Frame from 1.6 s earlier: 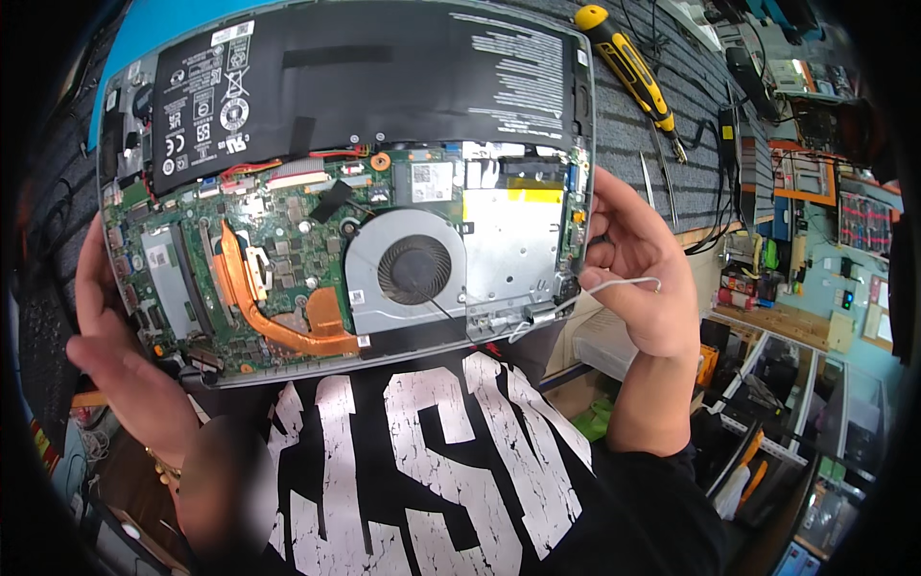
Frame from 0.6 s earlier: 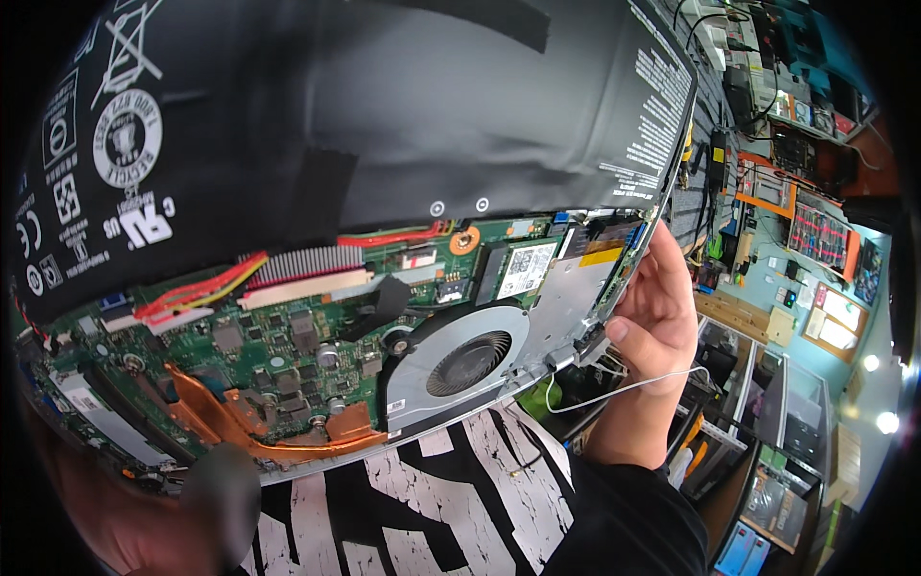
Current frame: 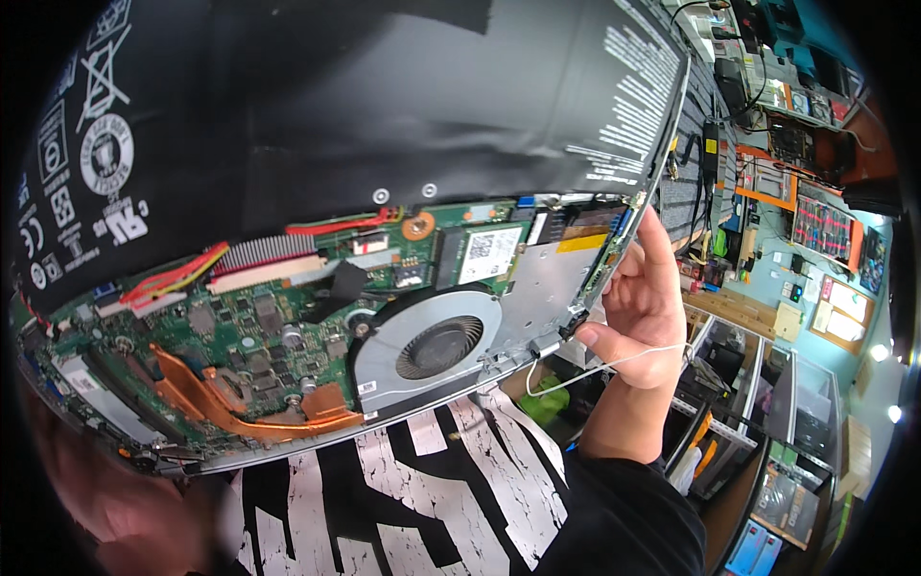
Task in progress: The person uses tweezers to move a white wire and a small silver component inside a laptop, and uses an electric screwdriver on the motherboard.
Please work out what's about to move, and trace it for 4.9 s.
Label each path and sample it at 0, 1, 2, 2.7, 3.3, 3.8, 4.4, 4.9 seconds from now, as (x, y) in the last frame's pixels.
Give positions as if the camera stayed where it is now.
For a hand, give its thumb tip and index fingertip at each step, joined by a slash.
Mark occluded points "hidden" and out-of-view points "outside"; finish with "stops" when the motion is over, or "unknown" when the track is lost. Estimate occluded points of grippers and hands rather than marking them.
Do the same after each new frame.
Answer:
open laptop with exposed motherboard: (338, 230) (341, 182) (291, 160) (292, 166) (300, 162) (302, 164) (304, 160) (307, 157)
metal tweezers: (662, 193) (662, 193) (645, 169) (718, 283) (629, 352) (614, 370) (618, 352) (603, 371)
thin white wire: (597, 369) (586, 298) (568, 301) stops
right hand: (580, 340)/(627, 198) (590, 313)/(599, 196) (653, 210)/(656, 205) (682, 313)/(692, 275) (592, 349)/(601, 336) (584, 353)/(589, 343) (583, 344)/(596, 334) (572, 345)/(580, 336)

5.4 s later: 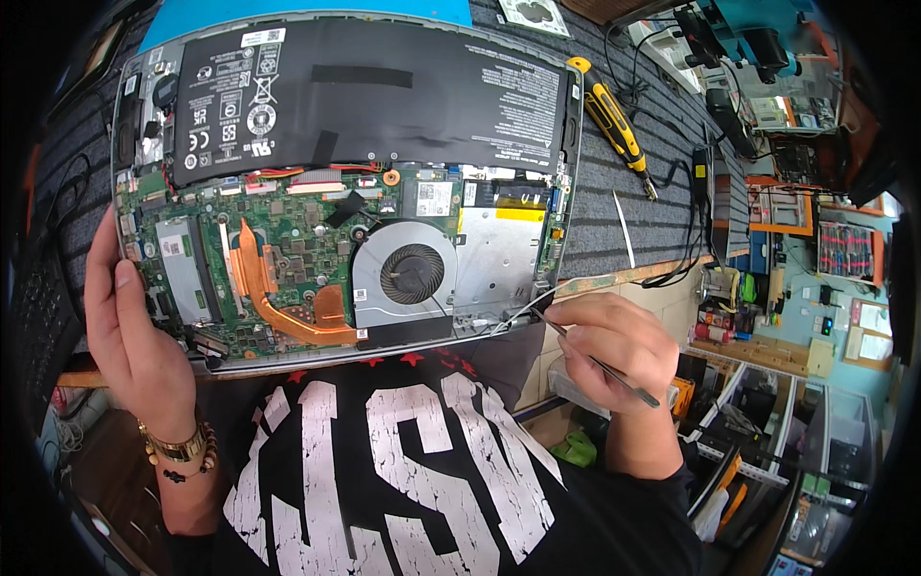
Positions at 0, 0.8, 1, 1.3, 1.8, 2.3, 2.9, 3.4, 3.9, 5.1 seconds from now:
open laptop with exposed motherboard: (354, 190) (357, 192) (354, 194) (350, 196) (329, 193) (289, 172) (277, 177) (280, 200) (277, 200) (287, 199)
metal tweezers: (597, 360) (593, 364) (604, 351) (627, 338) (624, 314) (606, 318) (608, 329) (601, 348) (605, 361) (590, 276)
left hand: (119, 267)/(124, 206) (127, 265)/(132, 204) (129, 264)/(133, 205) (127, 266)/(131, 207) (113, 273)/(113, 223) (103, 263)/(104, 214) (97, 278)/(93, 226) (94, 288)/(93, 237) (93, 285)/(89, 235) (96, 280)/(97, 231)
right hand: (560, 341)/(569, 332) (562, 345)/(564, 332) (568, 339)/(573, 328) (584, 334)/(600, 321) (601, 320)/(610, 304) (590, 322)/(595, 305) (584, 339)/(599, 317) (569, 349)/(583, 336) (563, 352)/(582, 337) (583, 306)/(572, 288)

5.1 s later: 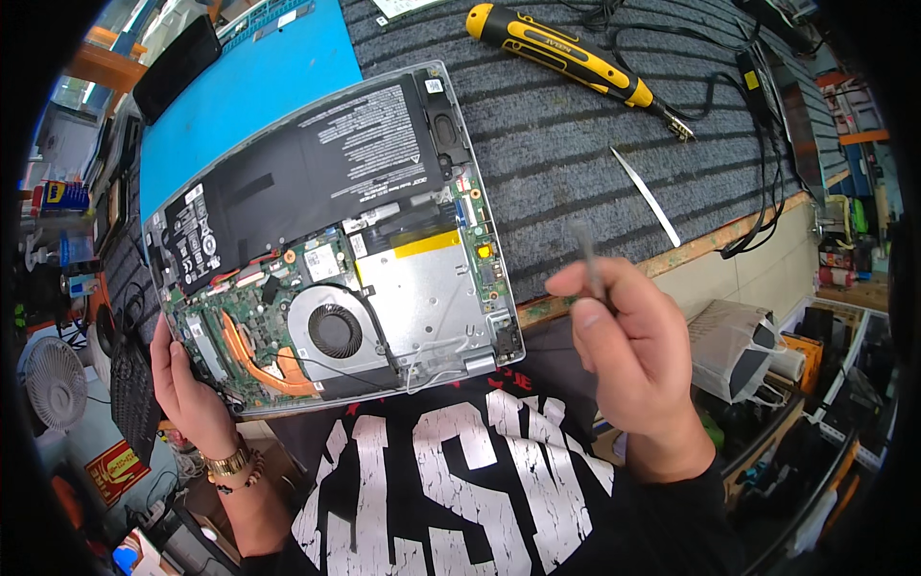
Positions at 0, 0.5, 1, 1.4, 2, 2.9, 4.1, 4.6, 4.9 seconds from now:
open laptop with exposed motherboard: (317, 248) (322, 250) (323, 247) (325, 247) (335, 245) (339, 253) (335, 271) (335, 271) (338, 262)
metal tweezers: (590, 266) (545, 281) (521, 274) (510, 266) (550, 326) (502, 318) (706, 310) (603, 332) (587, 296)
thin white wire: (429, 361) (429, 361) (429, 361) (454, 309) (480, 321) (490, 324) (484, 386) (484, 386) (488, 367)
left hand: (172, 347)/(167, 314) (181, 337)/(175, 303) (184, 337)/(179, 299) (184, 336)/(180, 300) (185, 343)/(181, 306) (187, 341)/(182, 303) (178, 358)/(174, 317) stops
right hand: (584, 309)/(568, 288) (520, 332)/(527, 285) (514, 322)/(528, 284) (511, 317)/(525, 278) (534, 363)/(521, 311) (528, 366)/(525, 312) (686, 319)/(639, 291) (531, 377)/(536, 344) (513, 349)/(520, 326)

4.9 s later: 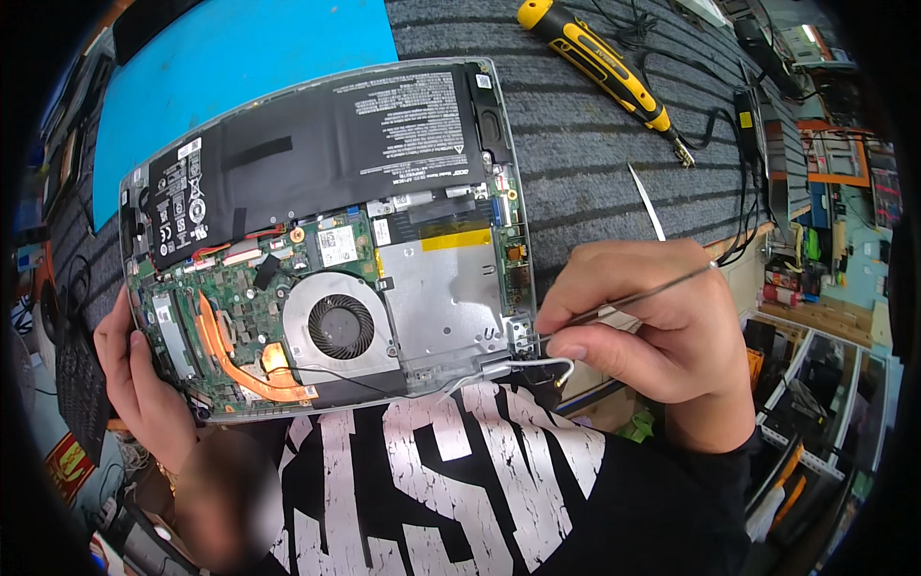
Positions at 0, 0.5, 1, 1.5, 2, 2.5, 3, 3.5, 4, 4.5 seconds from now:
open laptop with exposed motherboard: (314, 239) (322, 233) (327, 237) (334, 239) (332, 238) (331, 224) (333, 204) (331, 207) (327, 213) (321, 214)
metal tweezers: (626, 301) (582, 308) (578, 305) (625, 284) (686, 195) (715, 160) (710, 153) (703, 112) (650, 1) (713, 207)
thin white wire: (525, 364) (526, 351) (530, 354) (540, 361) (505, 332) stops
left hand: (134, 339)/(129, 291) (139, 333)/(132, 285) (140, 336)/(133, 287) (139, 339)/(132, 290) (136, 335)/(127, 279) (146, 318)/(132, 263) (158, 299)/(146, 250) (162, 298)/(149, 253) (162, 301)/(151, 257) (158, 306)/(147, 261)
right hand: (552, 347)/(560, 325) (537, 352)/(561, 337) (532, 351)/(553, 333) (559, 329)/(585, 323) (690, 189)/(663, 188) (718, 146)/(693, 146) (707, 139)/(689, 141) (701, 99)/(676, 97) outside (677, 230)/(653, 226)

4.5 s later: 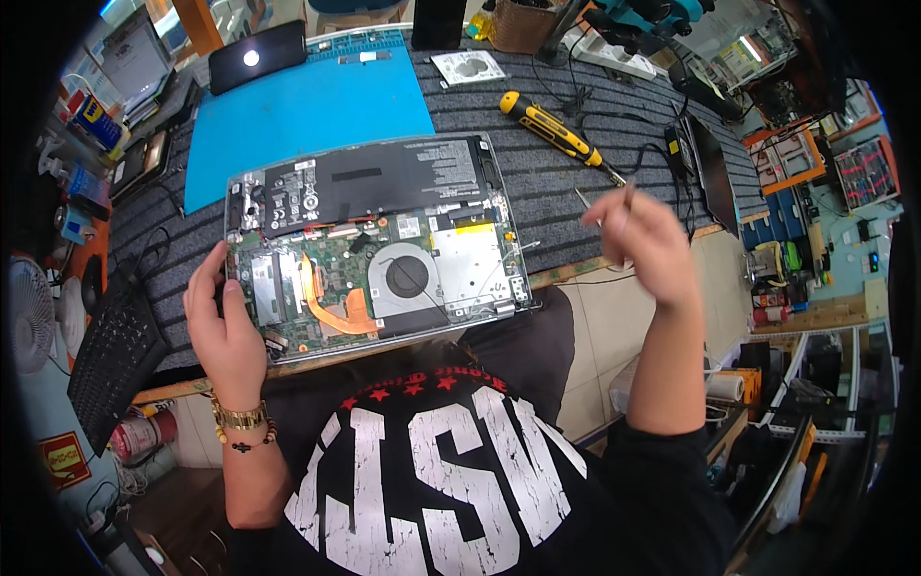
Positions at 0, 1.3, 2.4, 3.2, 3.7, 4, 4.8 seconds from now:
metal tweezers: (629, 199) (549, 240) (558, 248) (553, 274) stops
left hand: (230, 286)/(227, 250) (223, 279)/(222, 246) (225, 287)/(218, 246) (274, 361)/(216, 295) (276, 360)/(221, 299) stops
right hand: (608, 218)/(595, 222) (525, 287)/(539, 255) (531, 301)/(531, 249) (521, 314)/(525, 252) stops

